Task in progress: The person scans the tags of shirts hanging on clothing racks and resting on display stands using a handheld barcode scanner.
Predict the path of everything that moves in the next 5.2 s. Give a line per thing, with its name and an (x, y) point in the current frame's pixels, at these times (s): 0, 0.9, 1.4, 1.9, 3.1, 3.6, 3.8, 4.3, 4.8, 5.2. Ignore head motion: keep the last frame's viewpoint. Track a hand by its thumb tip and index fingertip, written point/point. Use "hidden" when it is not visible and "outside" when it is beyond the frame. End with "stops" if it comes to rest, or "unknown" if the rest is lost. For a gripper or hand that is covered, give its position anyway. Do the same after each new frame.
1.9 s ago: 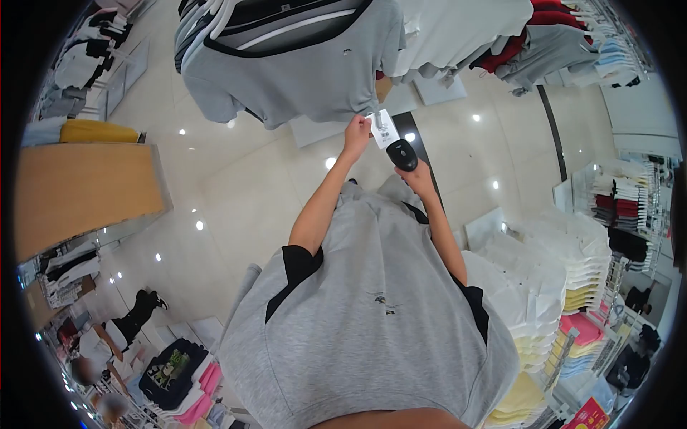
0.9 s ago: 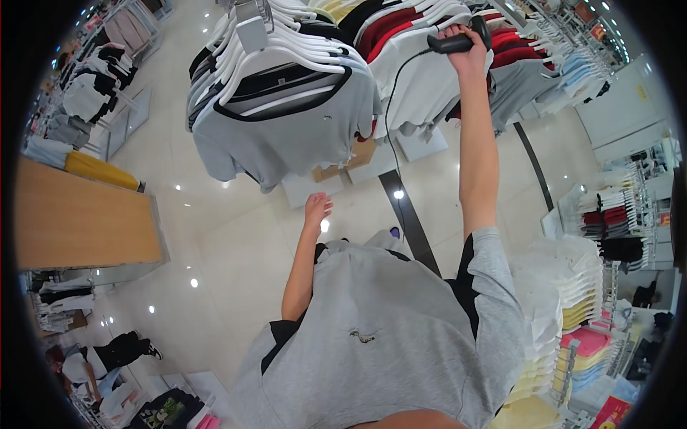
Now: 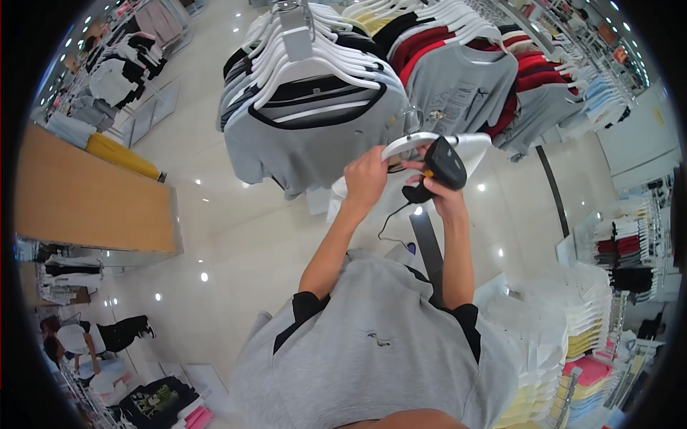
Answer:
black handheld barcode scanner: (441, 168) (381, 178) (367, 178) (410, 218) (404, 224) (439, 229) (466, 227) (489, 208) (482, 197) (512, 153)
white T-shirt with black trim: (408, 172) (321, 148) (322, 150) (335, 154) (341, 149) (371, 131) stops
left hand: (390, 159)/(384, 147) (290, 156)/(276, 149) (364, 213)/(354, 195) (376, 214)/(377, 214) (370, 211)/(374, 205) (388, 194)/(384, 188) (464, 113)/(463, 101) (509, 39)/(498, 24) (458, 7)/outside (490, 29)/(483, 14)
right hand: (426, 181)/(424, 145) (379, 189)/(381, 176) (371, 195)/(371, 189) (409, 230)/(413, 223) (406, 234)/(410, 227) (439, 236)/(443, 233) (459, 234)/(461, 236) (484, 216)/(485, 217) (478, 205)/(478, 206) (508, 159)/(506, 162)

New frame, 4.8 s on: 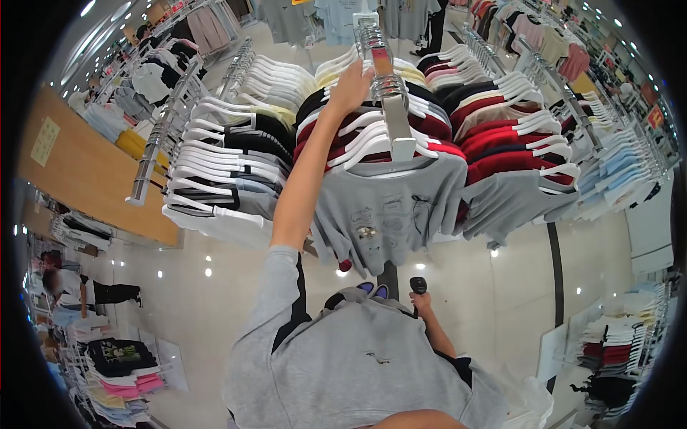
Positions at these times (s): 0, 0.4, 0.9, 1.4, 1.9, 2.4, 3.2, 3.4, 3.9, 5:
black handheld barcode scanner: (419, 286) (442, 254) (446, 100) (440, 172) (425, 87) (449, 137) (413, 398) (392, 420) outside (331, 409)
gray graphic T-shirt: (389, 214) (389, 214) (396, 207) (384, 227) (382, 206) (372, 215) (410, 246) (410, 246) hidden hidden
left hand: (371, 75)/(364, 61) (378, 108)/(376, 84) (398, 169)/(377, 128) (397, 188)/(382, 148) (383, 102)/(369, 75) (385, 151)/(369, 117) (428, 376)/(439, 373) (404, 417)/(413, 417) outside outside
right hand: (411, 294)/(412, 295) (433, 261)/(431, 263) (440, 105)/(432, 90) (426, 182)/(424, 160) (414, 91)/(405, 95) (443, 141)/(430, 124) (405, 389)/(399, 392) (385, 413)/(386, 416) outside (340, 406)/(339, 405)

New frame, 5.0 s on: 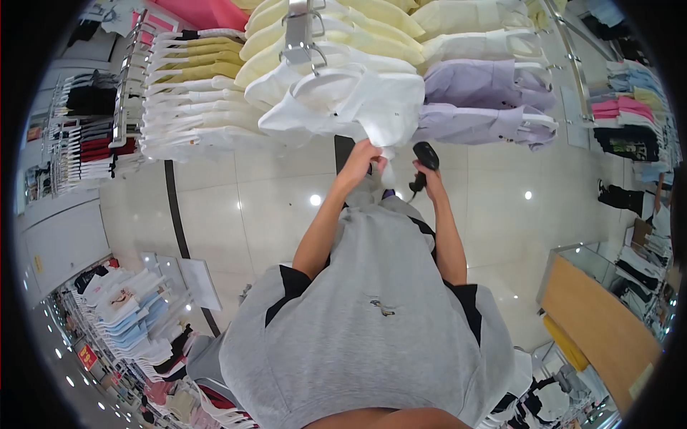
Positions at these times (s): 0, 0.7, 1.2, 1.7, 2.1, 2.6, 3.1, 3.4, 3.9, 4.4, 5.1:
black handheld barcode scanner: (425, 159) (391, 181) (391, 188) (380, 188) (387, 188) (397, 189) (408, 190) (417, 182) (445, 202) (420, 201) (497, 140)
white collared shirt: (360, 109) (360, 146) (371, 132) (358, 123) (372, 120) (381, 128) (368, 127) (360, 123) (356, 128) (357, 127) (337, 120)
lavender collared shirt: (483, 125) (483, 125) (483, 125) (483, 125) (483, 125) (483, 125) (483, 125) (483, 125) (483, 125) (483, 125) (487, 139)
left hand: (379, 148)/(384, 151) (354, 183)/(361, 181) (343, 149)/(347, 160) (341, 164)/(344, 177) (370, 180)/(376, 182) (372, 178)/(371, 188) (396, 181)/(398, 174) (381, 169)/(393, 165) (388, 163)/(389, 158) (393, 170)/(388, 163) (400, 185)/(398, 177)
right hand: (413, 166)/(415, 160) (390, 195)/(381, 185) (392, 207)/(380, 198) (387, 201)/(387, 165) (387, 179)/(401, 151) (408, 184)/(419, 163) (410, 204)/(407, 190) (415, 201)/(415, 184) (443, 217)/(446, 206) (424, 216)/(426, 203) (488, 153)/(497, 141)

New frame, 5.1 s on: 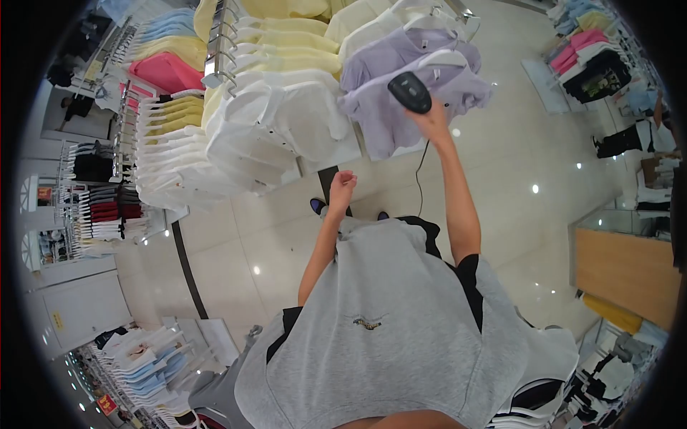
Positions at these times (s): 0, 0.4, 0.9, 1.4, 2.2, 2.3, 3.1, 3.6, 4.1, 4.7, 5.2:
black handheld barcode scanner: (410, 93) (456, 118) (400, 167) (374, 138) (338, 109) (332, 110) (376, 116) (397, 109) (396, 119) (424, 106) (387, 170)
white collared shirt: (279, 129) (279, 129) (279, 144) (294, 152) (261, 122) (262, 121) (284, 138) stops
off-white collared shirt: hidden hidden (290, 96) (290, 96) (290, 96) (290, 96) (313, 93) (334, 100) (315, 115) (325, 110) (313, 112)
lavender collared shirt: (419, 107) (410, 107) (425, 91) stops
left hand: (354, 181)/(352, 175) (333, 170)/(325, 163) (244, 88)/(236, 94) (242, 97)/(236, 98) (259, 108)/(225, 103) (260, 108)/(228, 105) (381, 147)/(374, 143) (374, 167)/(362, 163) (342, 162)/(355, 159) (374, 165)/(383, 166) (360, 158)/(358, 153)
right hand: (407, 108)/(413, 95) (441, 127)/(450, 121) (394, 178)/(399, 172) (370, 152)/(373, 141) (339, 116)/(344, 104) (335, 117)/(338, 107) (375, 130)/(372, 120) (393, 129)/(380, 106) (398, 131)/(380, 101) (414, 107)/(411, 89) (388, 184)/(392, 184)

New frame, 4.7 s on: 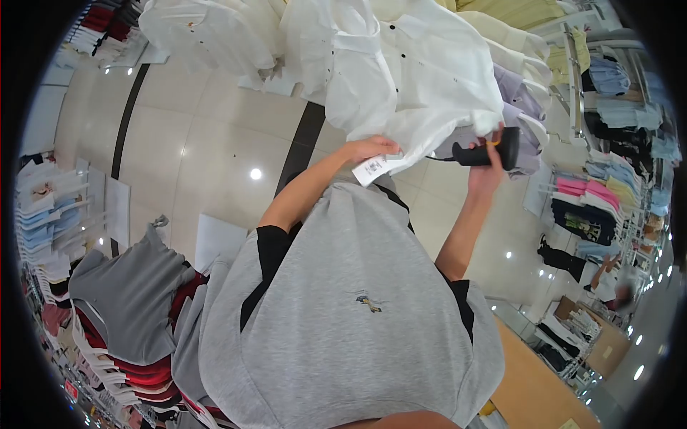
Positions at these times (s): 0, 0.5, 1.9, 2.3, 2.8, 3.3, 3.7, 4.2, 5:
black handheld barcode scanner: (494, 151) (406, 162) (429, 131) (431, 141) (398, 119) (397, 124) (403, 135) (431, 193) (430, 165)
off-white collared shirt: (440, 86) (417, 73) (395, 46) stops
lavender collared shirt: (521, 139) (521, 139) (521, 139) (521, 139) (488, 130) (473, 127) (472, 122) (522, 167) (495, 174)
left hand: (397, 148)/(401, 154) (389, 131)/(389, 126) (389, 145)/(388, 138) (422, 144)/(420, 127) (408, 146)/(404, 137) (407, 150)/(401, 142) (410, 161)/(404, 154) (434, 203)/(436, 191) (439, 184)/(438, 171)
right hand: (488, 146)/(494, 129) (398, 173)/(401, 176) (417, 142)/(420, 138) (421, 160)/(424, 145) (491, 141)/(501, 135) (491, 149)/(497, 153) (453, 149)/(454, 146) (468, 187)/(461, 177) (470, 183)/(465, 176)

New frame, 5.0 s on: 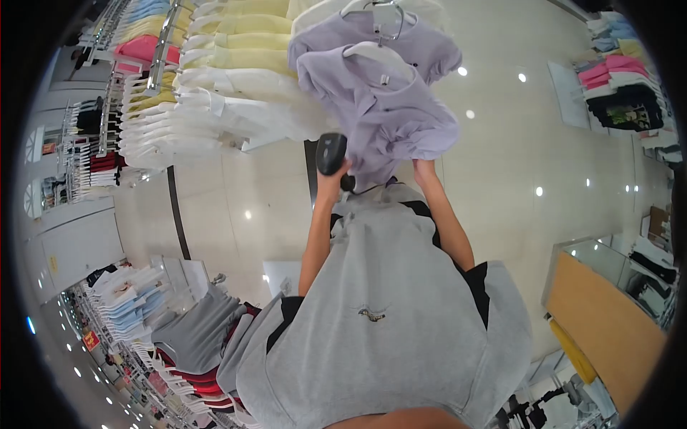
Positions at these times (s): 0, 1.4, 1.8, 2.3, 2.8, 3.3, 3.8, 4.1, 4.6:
black handheld barcode scanner: (332, 156) (358, 138) (361, 149) (358, 152) (407, 160) (399, 168) (403, 167) (403, 164) (375, 152)
lavender collared shirt: (386, 123) (394, 129) (400, 124) (395, 111) (399, 106) (391, 105) (402, 104) (392, 106) (365, 94)
left hand: (352, 167)/(348, 154) (380, 155)/(372, 142) (383, 164)/(376, 155) (377, 163)/(371, 156) (416, 181)/(413, 166) (407, 185)/(401, 171) (408, 186)/(401, 180) (408, 182)/(401, 172) (388, 166)/(380, 168)
right hand: (413, 141)/(411, 136) (396, 167)/(386, 158) (401, 169)/(395, 161) (427, 161)/(418, 163) (423, 152)/(414, 152) (424, 144)/(422, 133) (423, 142)/(423, 128) (425, 138)/(422, 129) (397, 58)/(377, 54)

